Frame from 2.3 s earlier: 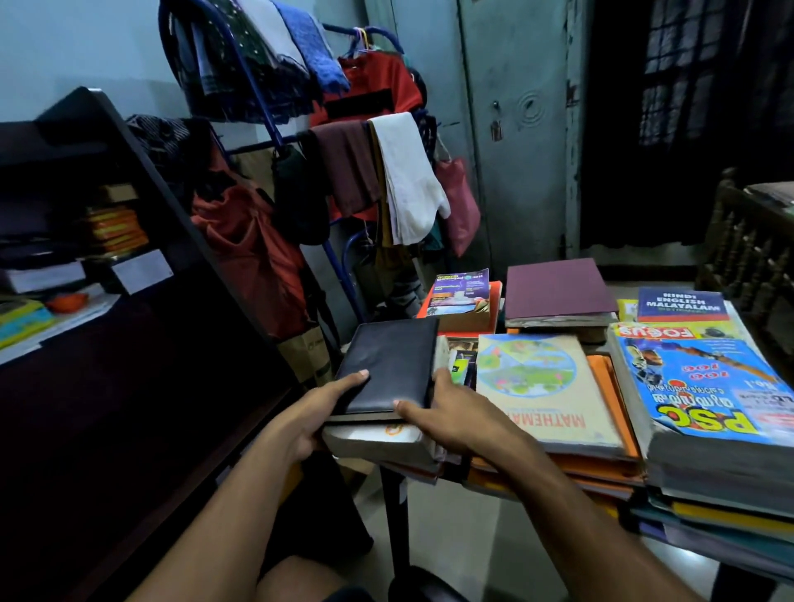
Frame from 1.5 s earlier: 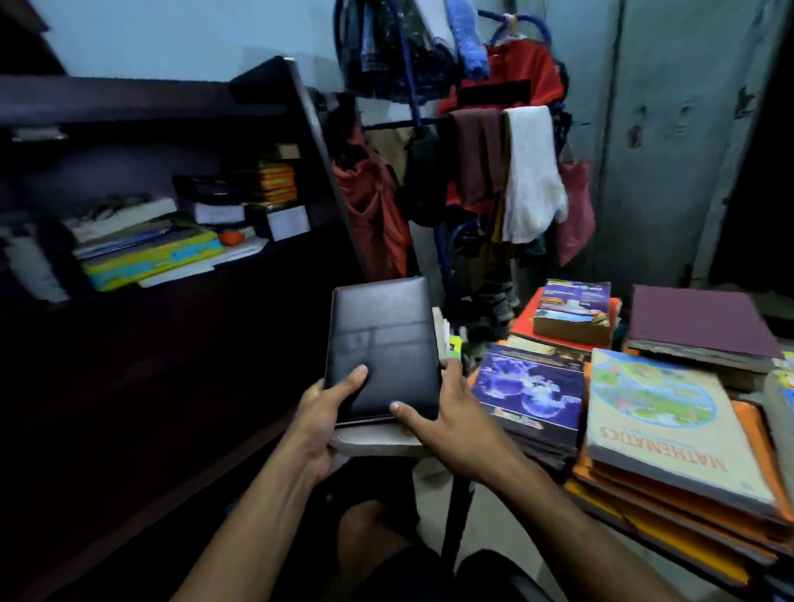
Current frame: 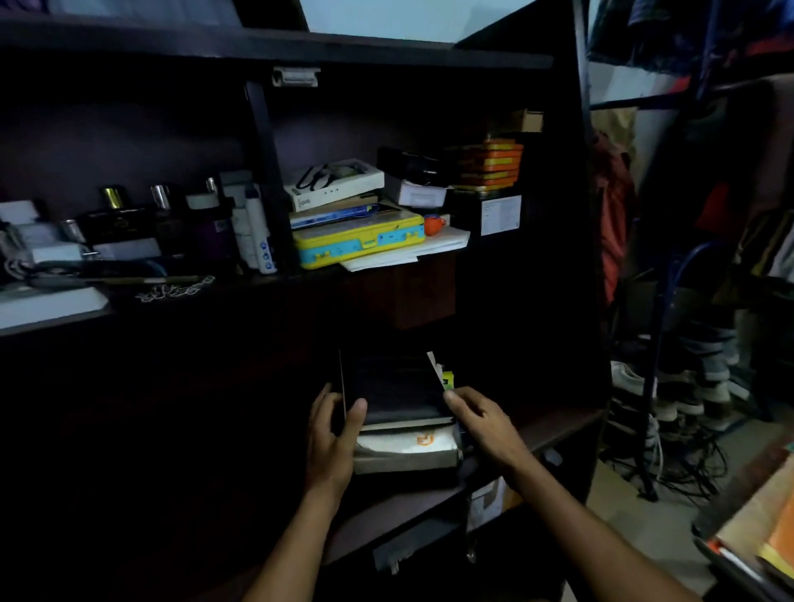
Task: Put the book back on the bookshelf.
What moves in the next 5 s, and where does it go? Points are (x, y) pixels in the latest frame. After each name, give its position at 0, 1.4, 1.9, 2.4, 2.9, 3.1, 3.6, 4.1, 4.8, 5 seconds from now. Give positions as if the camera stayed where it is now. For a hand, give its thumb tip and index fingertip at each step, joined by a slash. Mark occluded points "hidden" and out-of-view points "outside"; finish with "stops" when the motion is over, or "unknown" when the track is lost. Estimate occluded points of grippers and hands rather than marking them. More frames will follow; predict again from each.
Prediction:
black leather diary: (392, 387) (268, 453) (268, 453) (268, 453) (268, 453) (268, 453) (268, 453) (268, 453) hidden hidden
thick white book with scribbles: (404, 447) (398, 402) (371, 356) (293, 377) (244, 382) (316, 398) stops
thin parrot-cover notebook: (447, 377) (407, 424) (407, 424) (407, 424) (407, 424) (407, 424) (449, 410) (431, 355) (421, 306) (432, 323)
thin notebook with orange back: hidden hidden (403, 453) (403, 453) (403, 453) (403, 453) (427, 435) (446, 420) (444, 325) (423, 325)
thin jellyfish notebook with yellow back: hidden hidden hidden hidden hidden hidden hidden hidden (435, 329) (411, 329)
left hand: (363, 404)/(356, 394) (419, 487)/(407, 405) (348, 385)/(334, 364) (255, 412)/(240, 382) (222, 428)/(207, 402) (306, 455)/(310, 414) (444, 425)/(415, 398) (422, 363)/(408, 356) (447, 345)/(429, 330) (432, 349)/(418, 345)
right hand: (446, 393)/(439, 397) (451, 449)/(446, 410) (445, 442)/(442, 407) (449, 444)/(444, 410) (447, 444)/(444, 410) (445, 445)/(442, 411) (510, 434)/(495, 409) (465, 409)/(470, 384) (444, 379)/(439, 355) (473, 380)/(466, 378)

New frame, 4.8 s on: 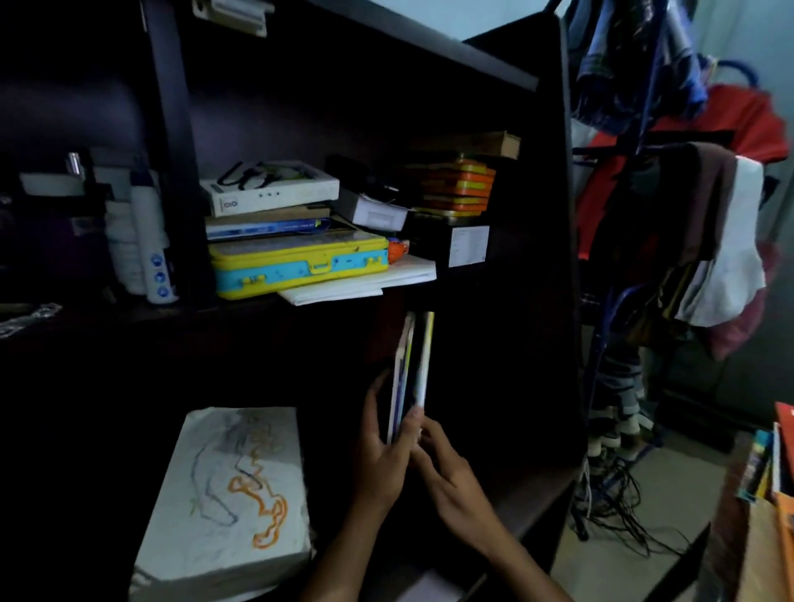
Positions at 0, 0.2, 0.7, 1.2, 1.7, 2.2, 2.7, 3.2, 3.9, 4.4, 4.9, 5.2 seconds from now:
thin parrot-cover notebook: (424, 366) (424, 384) (433, 346) (416, 341) (419, 338) (453, 332) (453, 332) (453, 332) (453, 332) (453, 332) hidden hidden
thin notebook with orange back: (408, 372) (378, 372) (373, 380) (371, 380) (375, 379) (366, 364) (392, 363) (416, 341) (416, 337) (417, 344) hidden hidden
thin jellyfish notebook with yellow back: (398, 379) (365, 378) (351, 377) (351, 381) (356, 382) (354, 370) (350, 378) (353, 392) (357, 390) (377, 376) (422, 342) (414, 339)
left hand: (417, 402)/(389, 379) (392, 404)/(372, 397) (377, 406)/(354, 394) (374, 403)/(356, 398) (377, 407)/(358, 403) (372, 390)/(362, 375) (371, 406)/(341, 387) (369, 403)/(338, 385) (373, 402)/(345, 388) (405, 391)/(373, 363) (411, 418)/(393, 388) (415, 424)/(397, 394)
right hand: (411, 445)/(403, 412) (441, 441)/(434, 439) (439, 387)/(439, 382) (434, 380)/(445, 379) (433, 377)/(442, 374) (383, 447)/(377, 412) (421, 412)/(426, 416) (435, 383)/(445, 373) (395, 409)/(403, 392) (390, 440)/(385, 407) (442, 363)/(442, 363) (431, 365)/(442, 358)

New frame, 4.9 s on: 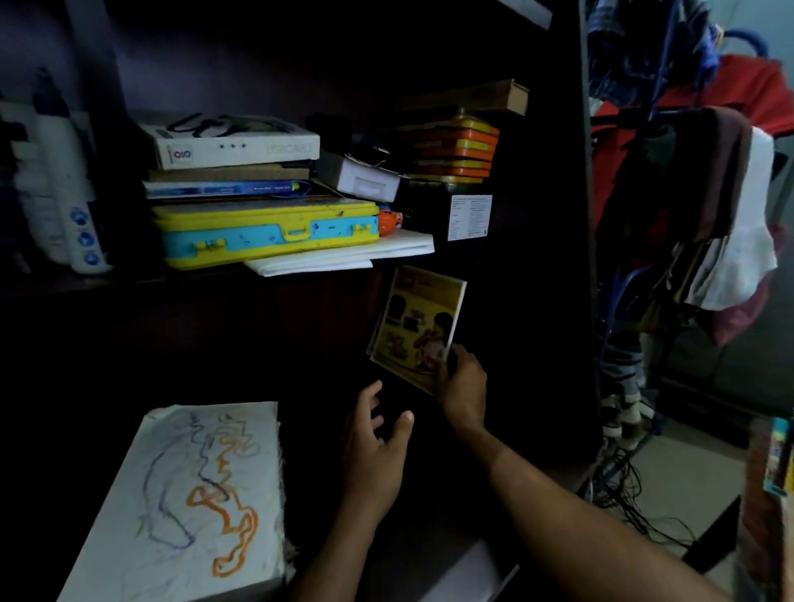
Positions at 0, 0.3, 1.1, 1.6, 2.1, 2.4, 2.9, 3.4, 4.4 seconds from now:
thick white book with scribbles: (186, 503) (186, 503) (190, 519) (288, 472) (377, 409) (357, 384) (399, 365) (398, 341) (383, 327)
left hand: (406, 412)/(386, 379) (411, 419)/(390, 386) (142, 539)/(91, 503) (264, 537)/(252, 463) (346, 396)/(315, 349) (320, 403)/(275, 372) (346, 441)/(340, 447) (336, 435)/(337, 448) (344, 437)/(343, 451)
right hand: (439, 351)/(439, 352) (427, 353)/(439, 345) (342, 544)/(330, 460) (371, 511)/(352, 448) (404, 455)/(412, 408) (408, 422)/(421, 404) (412, 382)/(440, 361) (392, 374)/(425, 350) (381, 377)/(404, 349)

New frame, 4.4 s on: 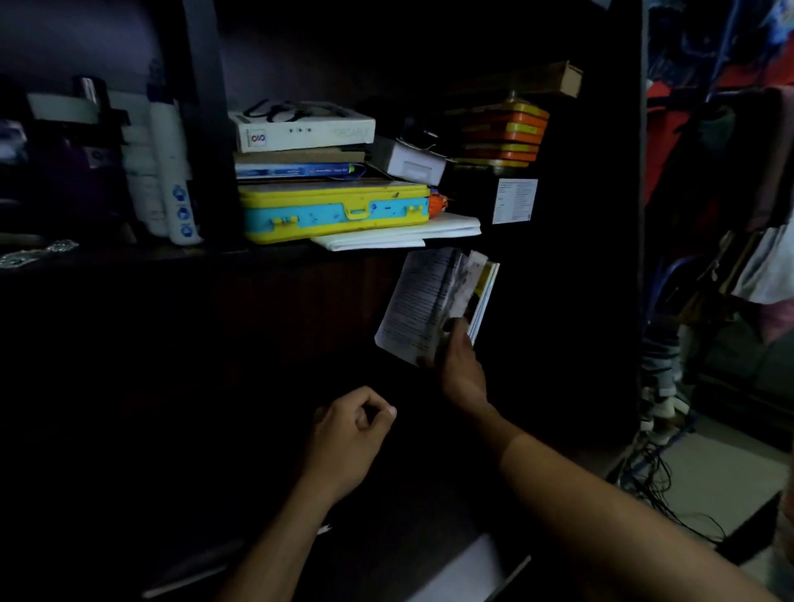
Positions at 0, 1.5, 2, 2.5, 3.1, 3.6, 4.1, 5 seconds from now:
black leather diary: (217, 540) (389, 377) (394, 365) (390, 374) (385, 391) (372, 419) (369, 347) (415, 322)
thick white book with scribbles: (429, 305) (462, 276) stops
left hand: (392, 405)/(391, 418) (365, 394)/(338, 370) (352, 385)/(336, 357) (321, 369)/(360, 373) (354, 397)/(329, 350) (310, 389)/(331, 381) (376, 364)/(326, 317) (423, 357)/(392, 324)
right hand: (420, 355)/(443, 329) (424, 405)/(451, 369) (413, 408)/(425, 369) (418, 419)/(432, 394) (415, 401)/(422, 390) (441, 423)/(436, 373) (399, 411)/(415, 367) (420, 365)/(424, 340)

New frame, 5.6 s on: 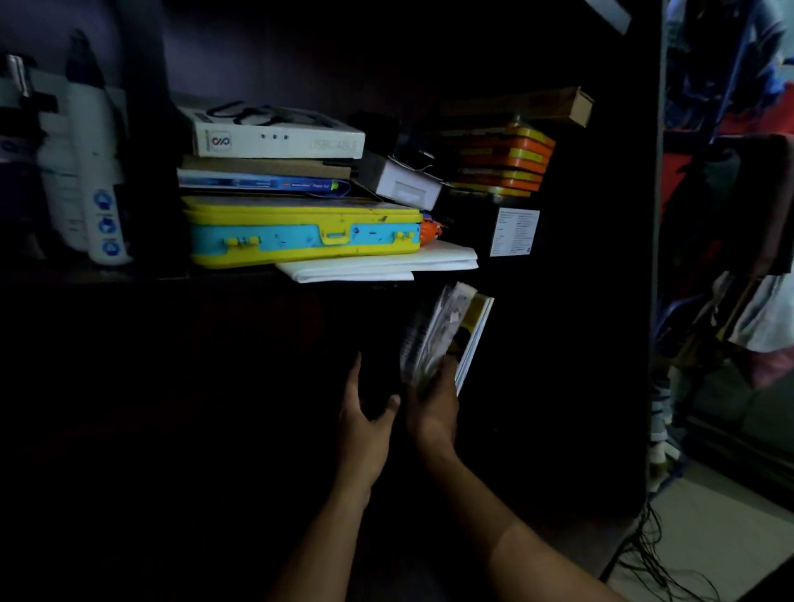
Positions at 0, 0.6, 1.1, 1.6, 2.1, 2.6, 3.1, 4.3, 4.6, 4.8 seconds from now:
black leather diary: (387, 354) (397, 350) (402, 347) (422, 341) stops
thick white book with scribbles: (435, 333) (436, 329) (435, 331) (448, 343) stops
thin jellyfish notebook with yellow back: hidden hidden hidden hidden outside outside outside outside (519, 522) (431, 529)
thick blue jellyfish notebook: hidden hidden hidden hidden hidden hidden outside outside (465, 561) (397, 587)
left hand: (395, 398)/(359, 352) (405, 410)/(376, 351) (403, 412)/(382, 349) (418, 435)/(413, 408) outside outside outside outside (490, 541)/(483, 528) (396, 536)/(390, 507)
right hand: (408, 377)/(430, 354) (416, 399)/(425, 355) (404, 390)/(432, 349) (434, 445)/(452, 404) outside unknown

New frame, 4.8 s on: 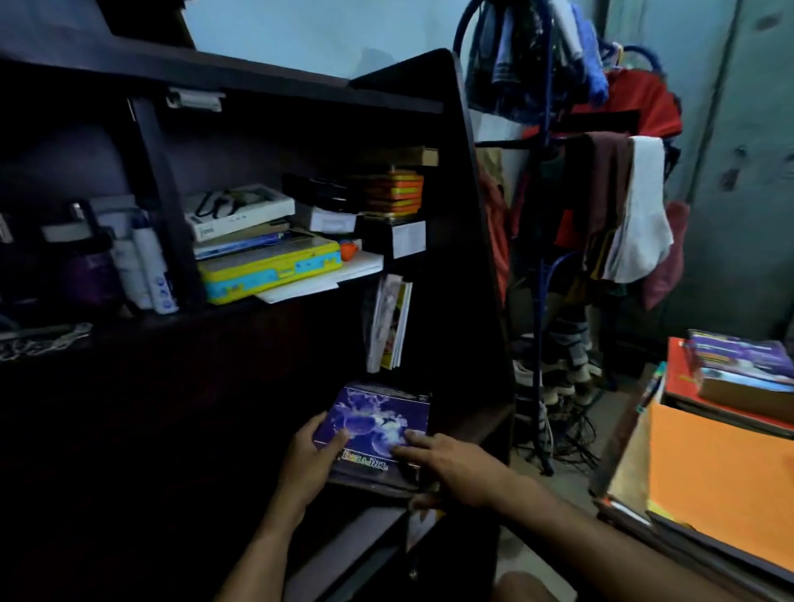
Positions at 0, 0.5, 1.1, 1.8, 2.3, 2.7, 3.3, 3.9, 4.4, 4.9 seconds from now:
thick white book with scribbles: (383, 323) (383, 323) (383, 323) (383, 323) (383, 302) (378, 303) (381, 306) (379, 320) stops
thin jellyfish notebook with yellow back: (397, 325) (397, 325) (397, 325) (397, 325) (397, 310) (393, 304) (396, 303) (386, 325) stops
thin jellyfish notebook with yellow back: (373, 428) (353, 425) (416, 367) (430, 330) (435, 333) (421, 333) (408, 331) (405, 325) stops
thick blue jellyfish notebook: (370, 478) (371, 451) (371, 451) (371, 451) (371, 451) (371, 451) (371, 451) (371, 451) (356, 446) (353, 421)
left hand: (351, 433)/(347, 420) (302, 400)/(306, 399) (339, 441)/(328, 416) (391, 380)/(401, 346) (390, 369)/(384, 356) (381, 365)/(377, 351) (381, 359)/(383, 344) (388, 360)/(389, 360) (364, 417)/(329, 374) (327, 381)/(328, 373)
right hand: (412, 500)/(392, 438) (380, 455)/(370, 436) (416, 399)/(423, 370) (432, 361)/(437, 354) (441, 368)/(450, 359) (431, 361)/(434, 354) (414, 362)/(416, 343) (394, 359)/(400, 346) (410, 365)/(409, 359) (382, 400)/(380, 368)

